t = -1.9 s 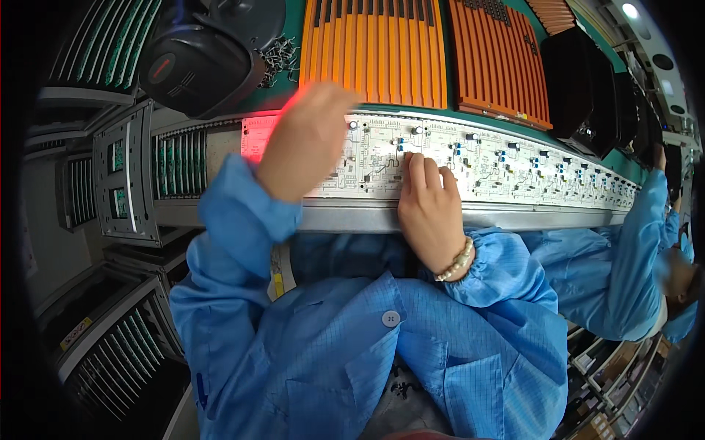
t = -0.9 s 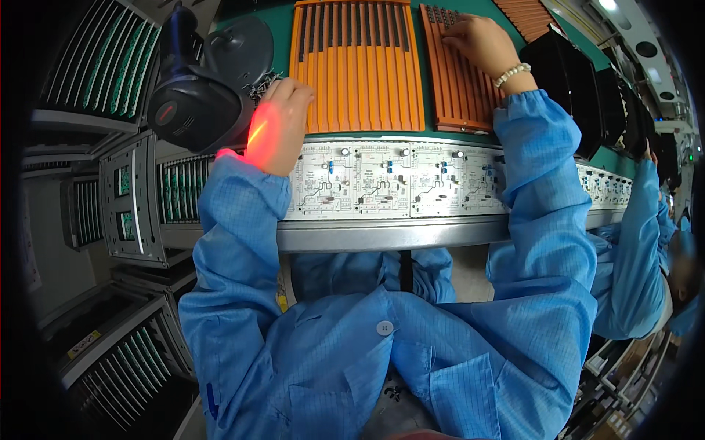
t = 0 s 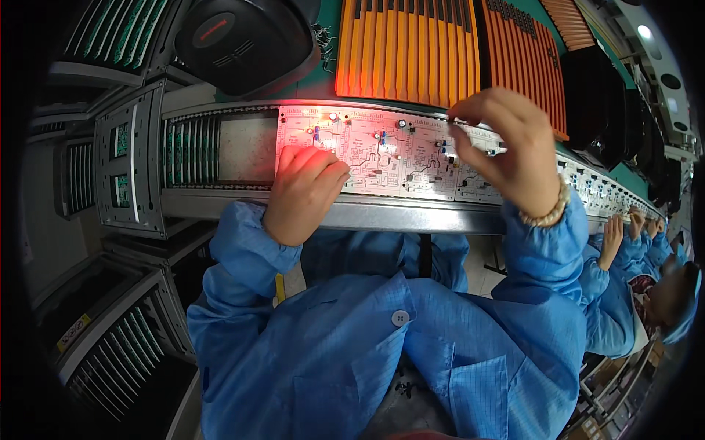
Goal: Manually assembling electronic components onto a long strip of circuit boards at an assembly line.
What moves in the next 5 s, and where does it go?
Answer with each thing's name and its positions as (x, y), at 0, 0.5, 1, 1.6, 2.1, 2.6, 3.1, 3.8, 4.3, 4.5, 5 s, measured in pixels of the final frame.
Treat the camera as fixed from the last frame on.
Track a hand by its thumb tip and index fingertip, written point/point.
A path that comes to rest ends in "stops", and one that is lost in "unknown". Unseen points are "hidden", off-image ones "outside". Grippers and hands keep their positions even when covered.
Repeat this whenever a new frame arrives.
white circuit board panel: (371, 153) (374, 151) (377, 150) (437, 159) (437, 159) (437, 159) (384, 153) (385, 153) (388, 152) (388, 151) (391, 159)
small black electronic component: (451, 121) (392, 148) (399, 151) hidden hidden hidden hidden hidden hidden hidden hidden
small black electronic component: hidden hidden hidden hidden hidden (499, 26) (509, 58) (348, 153) (352, 151) hidden hidden
left hand: (342, 180)/(341, 172) (343, 204)/(346, 183) (347, 206)/(347, 185) (340, 36)/(353, 15) (338, 46)/(342, 36) (322, 140)/(318, 130) (296, 175)/(293, 168) (302, 197)/(303, 186) (302, 203)/(304, 176) (304, 203)/(304, 178) (319, 181)/(336, 150)
right hand: (461, 127)/(460, 112) (396, 161)/(401, 147) (399, 160)/(406, 151) (441, 181)/(439, 151) (507, 24)/(501, 15) (507, 26)/(504, 20) (516, 62)/(513, 52) (357, 163)/(355, 151) (353, 162)/(357, 146) (360, 166)/(359, 154) (587, 124)/(591, 105)

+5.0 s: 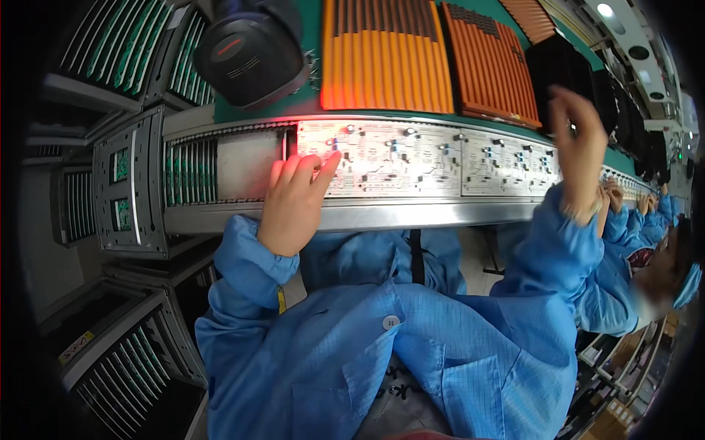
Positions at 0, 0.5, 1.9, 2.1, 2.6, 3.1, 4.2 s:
left hand: (319, 188)/(333, 158) (330, 166)/(350, 147) (467, 170)/(468, 159) (486, 173)/(486, 164) (475, 186)/(493, 190) (478, 178)/(500, 187) (490, 234)/(502, 227)
right hand: (556, 105)/(557, 87) (554, 111)/(554, 106) (584, 134)/(587, 131) (563, 165)/(566, 159) (496, 222)/(493, 204) (493, 224)/(490, 201) (625, 134)/(631, 130)

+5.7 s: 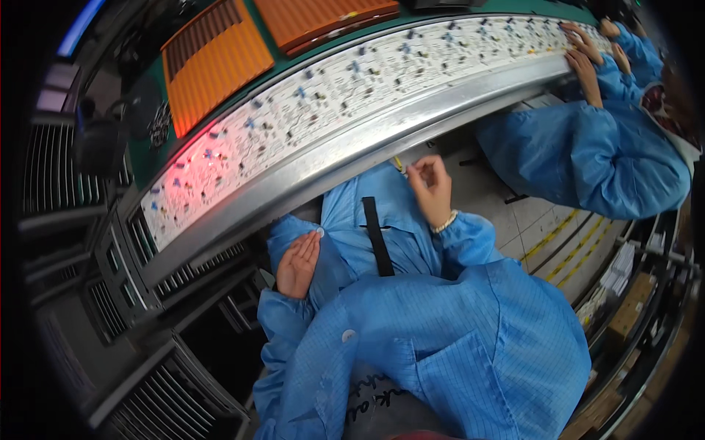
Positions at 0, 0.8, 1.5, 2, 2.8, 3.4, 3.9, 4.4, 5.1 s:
left hand: (297, 245)/(304, 235) (319, 242)/(320, 229) (330, 237)/(332, 230) (180, 340)/(183, 345) unknown
right hand: (408, 170)/(415, 166) (366, 206)/(361, 199) (376, 193)/(373, 191) (373, 186)/(368, 185) (359, 184)/(355, 183) (357, 193)/(353, 191) (370, 181)/(369, 180) (401, 174)/(403, 171) (338, 214)/(335, 213)

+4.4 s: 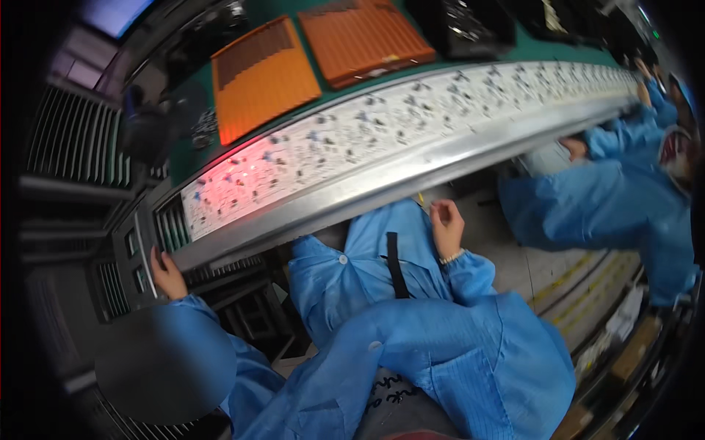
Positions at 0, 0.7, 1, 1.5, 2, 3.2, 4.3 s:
white circuit board panel: hidden (117, 415) (118, 414) (180, 366) (225, 226) (201, 152) (206, 153)
left hand: (161, 254)/(152, 247) (129, 422)/(121, 428) (126, 420)/(125, 421) (183, 397)/(179, 393) (174, 249)/(180, 237) (170, 208)/(174, 192) (181, 212)/(183, 194)
right hand: (433, 208)/(435, 206) (373, 238)/(370, 236) (374, 240)/(372, 238) (322, 275)/(306, 261) (249, 171)/(247, 176) (243, 105)/(237, 111) (235, 97)/(230, 112)

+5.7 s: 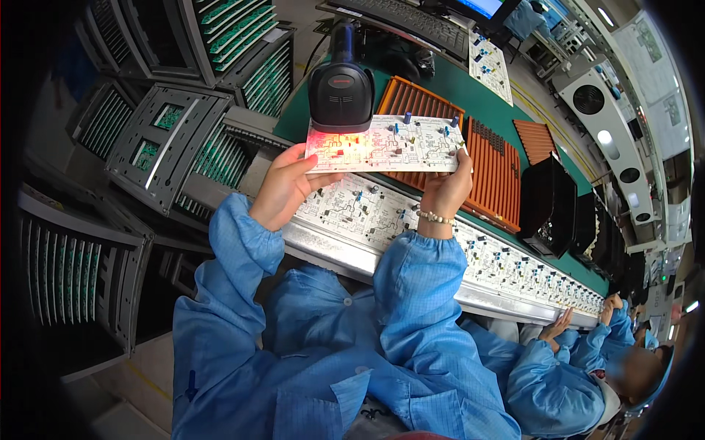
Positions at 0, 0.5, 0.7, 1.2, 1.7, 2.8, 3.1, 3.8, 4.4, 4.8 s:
white circuit board panel: (386, 144) (383, 141) (377, 141) (359, 146) (246, 165) (237, 169) (237, 174) (225, 163) (255, 160) (255, 160)
left hand: (313, 155)/(326, 145) (312, 151)/(326, 140) (304, 155)/(318, 145) (282, 167)/(291, 156) (185, 148)/(187, 148) (184, 153)/(185, 154) (187, 155)/(186, 156) (189, 154)/(180, 151) (215, 143)/(213, 132) (419, 147)/(430, 139)
right hand: (466, 150)/(454, 145) (459, 149)/(448, 145) (450, 148)/(439, 145) (435, 152)/(422, 157) (298, 192)/(304, 209) (267, 198)/(281, 206) (278, 235)/(303, 244) (610, 391)/(563, 387) (601, 395)/(570, 386) (589, 349)/(552, 348)

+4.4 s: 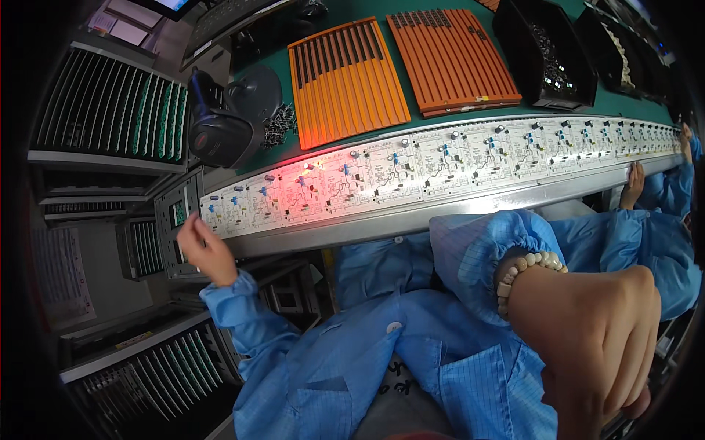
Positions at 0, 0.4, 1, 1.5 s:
left hand: (202, 220)/(196, 213) (354, 87)/(359, 70) (354, 82)/(358, 62) (369, 98)/(368, 97)

